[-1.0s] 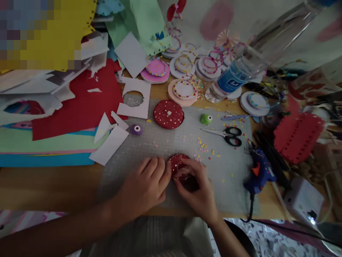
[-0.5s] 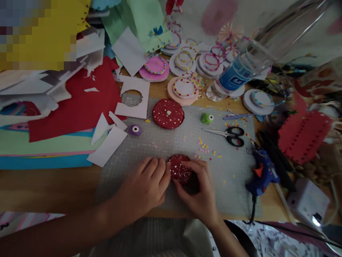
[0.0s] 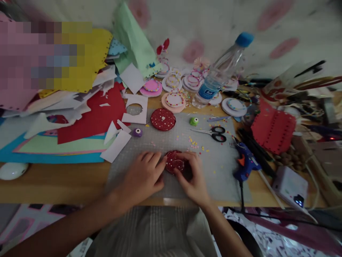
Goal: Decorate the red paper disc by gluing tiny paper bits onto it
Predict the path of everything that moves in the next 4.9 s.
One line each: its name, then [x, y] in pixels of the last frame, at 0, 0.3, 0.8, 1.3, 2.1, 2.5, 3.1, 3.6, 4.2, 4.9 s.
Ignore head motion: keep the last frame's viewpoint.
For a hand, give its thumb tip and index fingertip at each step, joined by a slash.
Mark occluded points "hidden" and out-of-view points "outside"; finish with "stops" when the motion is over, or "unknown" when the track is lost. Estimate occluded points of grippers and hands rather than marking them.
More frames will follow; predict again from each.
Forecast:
left hand: [161, 174]/[167, 159] [161, 177]/[167, 160] [161, 170]/[168, 156] [182, 172]/[180, 155] [169, 178]/[172, 150] [169, 176]/[173, 150] [161, 162]/[166, 145] [151, 153]/[163, 145] [149, 167]/[163, 154] [144, 182]/[160, 171]
right hand: [177, 169]/[176, 157] [194, 170]/[196, 160] [188, 174]/[189, 164] [186, 162]/[181, 162] [178, 169]/[177, 162] [176, 165]/[177, 166] [178, 165]/[179, 163] [179, 167]/[179, 164] [177, 166]/[177, 162] [176, 165]/[177, 163]

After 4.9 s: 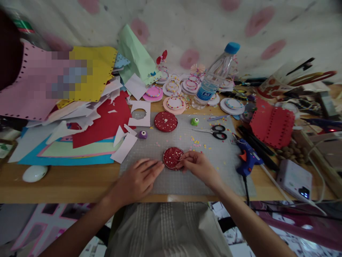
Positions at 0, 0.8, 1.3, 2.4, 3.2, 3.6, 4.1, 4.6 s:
left hand: [152, 179]/[167, 168] [159, 161]/[158, 161] [134, 167]/[129, 159] [170, 165]/[171, 163] [171, 161]/[174, 149] [174, 164]/[175, 134] [142, 149]/[160, 144] [141, 165]/[161, 163]
right hand: [181, 162]/[181, 160] [181, 164]/[181, 161] [184, 161]/[182, 157] [180, 157]/[182, 159] [181, 155]/[181, 155] [182, 162]/[186, 147] [193, 157]/[193, 150] [177, 171]/[175, 170]

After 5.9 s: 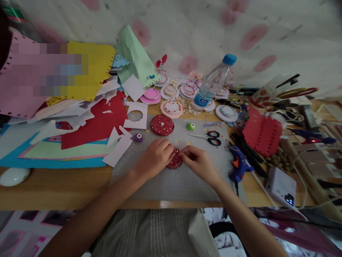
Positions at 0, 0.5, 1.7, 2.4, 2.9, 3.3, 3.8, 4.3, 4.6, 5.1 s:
red paper disc with white dots and wire ring: [174, 158] [173, 154] [169, 152] [169, 152] [170, 151] [170, 150] [170, 149] [171, 150] [178, 174] [168, 178]
left hand: [173, 153]/[175, 152] [171, 149]/[174, 154] [172, 154]/[175, 144] [172, 167]/[179, 144] [176, 166]/[179, 148] [176, 167]/[179, 147] [104, 138]/[103, 134] unknown
right hand: [180, 154]/[180, 157] [180, 150]/[179, 154] [177, 146]/[176, 151] [176, 153]/[175, 156] [177, 148]/[178, 156] [178, 147]/[179, 155] [228, 155]/[223, 160] [168, 159]/[179, 138] [183, 189]/[188, 150] [185, 186]/[187, 158]

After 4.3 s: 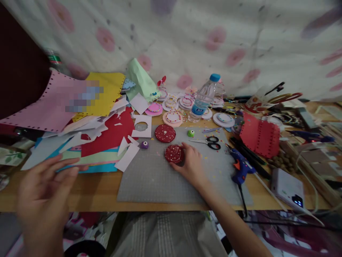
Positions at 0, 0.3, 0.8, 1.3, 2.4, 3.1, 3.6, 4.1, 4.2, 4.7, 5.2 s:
red paper disc with white dots and wire ring: [174, 154] [180, 172] [172, 175] [173, 168] [172, 162] stops
purple tweezers: [211, 131] [211, 131] [211, 131] [211, 131] [211, 131] [208, 125] [224, 120] [232, 117] [220, 127] [159, 173] [201, 180]
right hand: [172, 163]/[180, 143] [186, 186]/[187, 151] [188, 184]/[187, 158] [182, 175]/[180, 172] unknown

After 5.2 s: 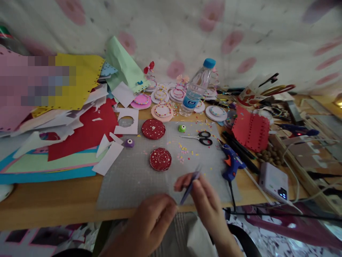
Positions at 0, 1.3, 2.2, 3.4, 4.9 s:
purple tweezers: [190, 186] [194, 151] [197, 150] [195, 166] [196, 165]
left hand: [173, 205]/[172, 217] [155, 167]/[153, 149] [160, 176]/[166, 165] [174, 137]/[175, 142] [175, 142]/[184, 144]
right hand: [194, 181]/[183, 188] [194, 153]/[194, 156] [200, 154]/[198, 159] [197, 171]/[194, 169] [197, 172]/[192, 170]

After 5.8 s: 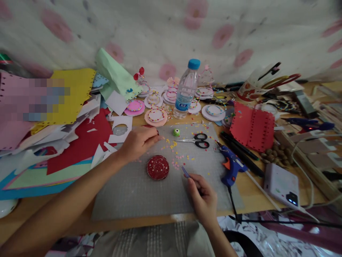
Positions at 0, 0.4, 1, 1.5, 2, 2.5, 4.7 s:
purple tweezers: [187, 175] [198, 168] [187, 159] [188, 173] [172, 212] outside [128, 232]
tiny yellow paper bit: hidden hidden hidden hidden hidden outside [130, 191]
left hand: [163, 138]/[157, 143] [128, 162]/[136, 164] [126, 193]/[133, 176] [129, 184]/[137, 177] [140, 199]/[151, 196] outside [135, 206]/[136, 229]
right hand: [190, 180]/[186, 177] [196, 173]/[195, 169] [184, 160]/[183, 160] [182, 173]/[179, 170] [169, 211]/[159, 206] outside [223, 164]/[237, 175]

